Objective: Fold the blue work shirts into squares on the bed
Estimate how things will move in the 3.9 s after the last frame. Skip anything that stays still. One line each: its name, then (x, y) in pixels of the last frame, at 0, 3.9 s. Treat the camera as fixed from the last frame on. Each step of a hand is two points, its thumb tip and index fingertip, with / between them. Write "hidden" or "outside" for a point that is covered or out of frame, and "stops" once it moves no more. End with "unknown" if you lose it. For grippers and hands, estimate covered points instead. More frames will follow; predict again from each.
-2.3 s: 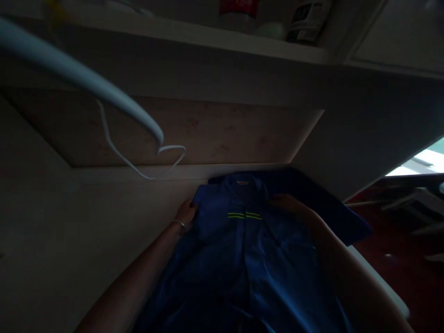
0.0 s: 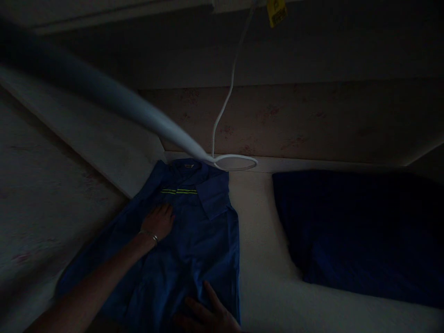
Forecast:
navy work shirt with wide reflective stripe: (361, 231) (433, 314)
left hand: (173, 215)/(173, 208) (343, 256)/(346, 256)
right hand: outside/(169, 332) outside

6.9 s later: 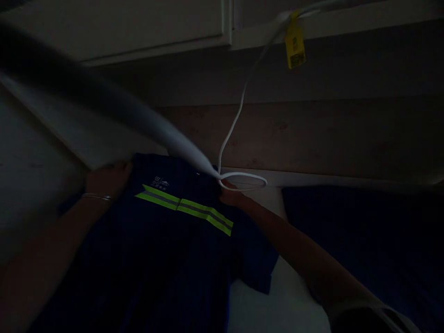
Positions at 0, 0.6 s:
navy work shirt with wide reflective stripe: (166, 259) (184, 237)
left hand: (135, 171)/(137, 168) (176, 168)/(177, 164)

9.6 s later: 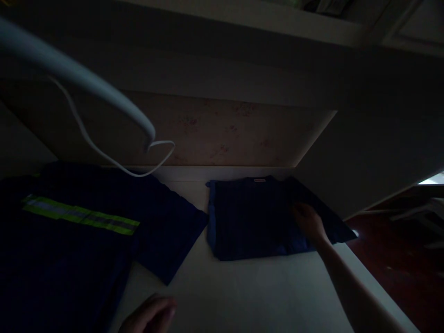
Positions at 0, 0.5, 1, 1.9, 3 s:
navy work shirt with narrow reflective stripe and logos: (260, 220) (259, 222) (262, 223) (297, 277) (276, 321)
right hand: (290, 208)/(291, 204) (292, 204)/(291, 204) (311, 200)/(305, 200) (423, 314)/(443, 306) outside

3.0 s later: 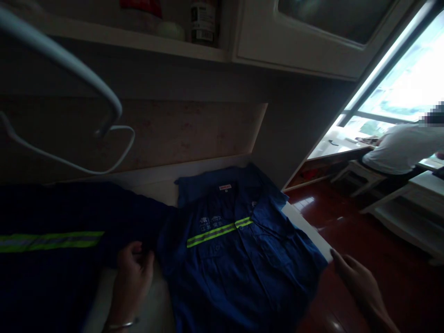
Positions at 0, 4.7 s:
left hand: (160, 247)/(151, 242) outside
right hand: (326, 249)/(328, 258) outside

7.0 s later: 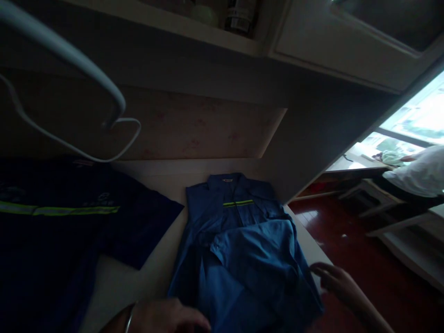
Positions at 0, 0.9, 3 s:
right hand: (311, 265)/(311, 273) (282, 289)/(284, 299) unknown

